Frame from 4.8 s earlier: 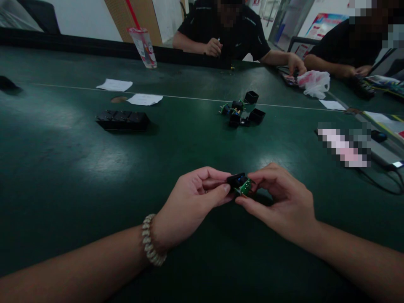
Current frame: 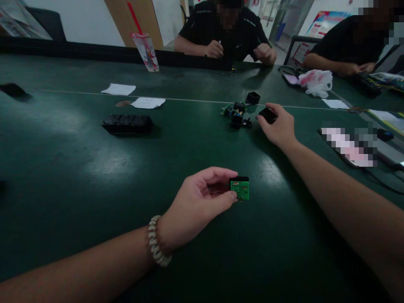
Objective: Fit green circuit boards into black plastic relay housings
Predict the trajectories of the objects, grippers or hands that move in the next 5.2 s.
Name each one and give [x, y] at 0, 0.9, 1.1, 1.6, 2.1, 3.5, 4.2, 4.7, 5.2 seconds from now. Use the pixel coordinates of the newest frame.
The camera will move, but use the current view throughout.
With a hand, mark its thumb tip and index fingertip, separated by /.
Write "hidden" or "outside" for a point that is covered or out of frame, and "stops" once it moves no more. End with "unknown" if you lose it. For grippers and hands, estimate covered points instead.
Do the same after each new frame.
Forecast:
green circuit board with black base: [239, 189] [230, 182] [244, 196] [246, 195] [231, 176] [231, 177] [227, 175] [225, 174] [224, 173]
black plastic relay housing: [268, 115] [258, 194] [260, 208] [260, 208] [257, 190] [255, 100] stops
small black plastic relay housing: [237, 121] [237, 121] [237, 121] [237, 121] [237, 121] [239, 118] [241, 162] [250, 181] [250, 179]
left hand: [241, 197]/[240, 179] [232, 190]/[231, 174] [233, 202]/[243, 194] [238, 198]/[242, 185] [235, 183]/[229, 167] [235, 186]/[230, 168] [232, 182]/[227, 166] [229, 179]/[225, 163] [229, 178]/[225, 162]
right hand: [258, 119]/[261, 107] [255, 205]/[251, 174] [249, 225]/[250, 183] [254, 221]/[251, 179] [254, 198]/[251, 173] [234, 117]/[231, 113] [246, 146]/[236, 152] [249, 195]/[243, 172] [254, 187]/[247, 170]

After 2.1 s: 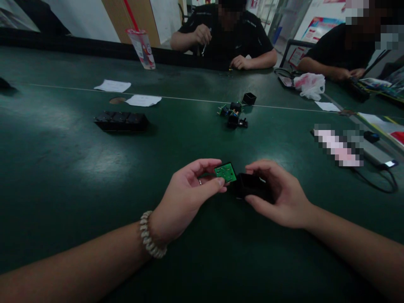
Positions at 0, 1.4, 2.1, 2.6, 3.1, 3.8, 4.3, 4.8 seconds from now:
black plastic relay housing: [249, 186] [250, 100] stops
small black plastic relay housing: [233, 121] [235, 118] [235, 160] [243, 178] [243, 176] [241, 154] [220, 128] [220, 128]
left hand: [229, 180]/[224, 165] [229, 183]/[225, 166] [226, 180]/[221, 164] [223, 177]/[220, 161] stops
right hand: [248, 195]/[245, 171] [230, 117]/[227, 113] [240, 144]/[231, 151] [242, 192]/[237, 170] [248, 185]/[240, 168] [239, 155]/[243, 147] [254, 118]/[253, 107] [236, 115]/[232, 107]

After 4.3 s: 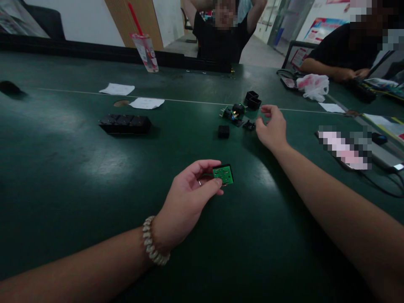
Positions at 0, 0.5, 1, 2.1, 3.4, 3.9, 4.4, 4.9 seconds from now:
black plastic relay housing: [239, 109] [239, 111] [244, 107] [243, 128] [249, 178] [257, 184] stops
right hand: [257, 120]/[256, 109] [239, 117]/[234, 109] [244, 114]/[243, 102] [246, 142]/[252, 130] [249, 187]/[253, 167] [253, 196]/[248, 175] [252, 197]/[252, 178] [255, 194]/[250, 174]

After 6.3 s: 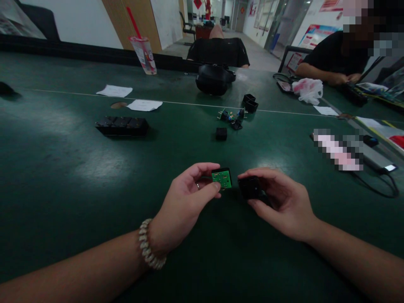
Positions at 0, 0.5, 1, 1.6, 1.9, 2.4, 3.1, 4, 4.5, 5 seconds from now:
black plastic relay housing: [250, 188] [253, 174] [261, 177] [253, 175] [253, 175] [252, 175] [246, 175] [248, 178] [251, 188] [252, 189]
right hand: [249, 201]/[248, 173] [263, 173]/[251, 166] [266, 164]/[250, 165] [262, 175]/[253, 164] [261, 172]/[255, 165] [256, 183]/[251, 161] [253, 184]/[254, 172] [247, 195]/[248, 170] [255, 192]/[251, 167] [262, 192]/[245, 166]

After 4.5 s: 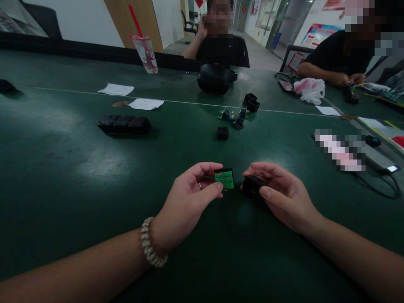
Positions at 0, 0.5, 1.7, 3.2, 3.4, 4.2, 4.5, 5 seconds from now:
right hand: [258, 191]/[253, 167] [265, 191]/[248, 165] [255, 197]/[253, 175] [250, 208]/[254, 183] [250, 206]/[254, 184] [247, 211]/[252, 187] [248, 214]/[252, 189] [250, 203]/[247, 180]

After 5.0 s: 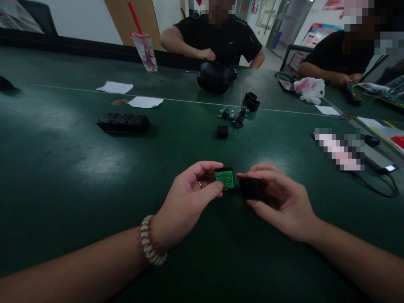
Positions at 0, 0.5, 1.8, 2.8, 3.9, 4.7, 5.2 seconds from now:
black plastic relay housing: [252, 189] [254, 185] [260, 186] [254, 186] [251, 184] [256, 188] [251, 191]
left hand: [227, 182]/[225, 167] [227, 183]/[225, 168] [226, 182]/[225, 168] [227, 183]/[225, 168] [230, 186]/[225, 169] [232, 187]/[225, 171] [234, 190]/[228, 173]
right hand: [250, 202]/[246, 178] [253, 194]/[249, 175] [251, 199]/[252, 175] [248, 197]/[252, 177] [253, 193]/[247, 173] [251, 199]/[255, 178] [254, 200]/[249, 177]

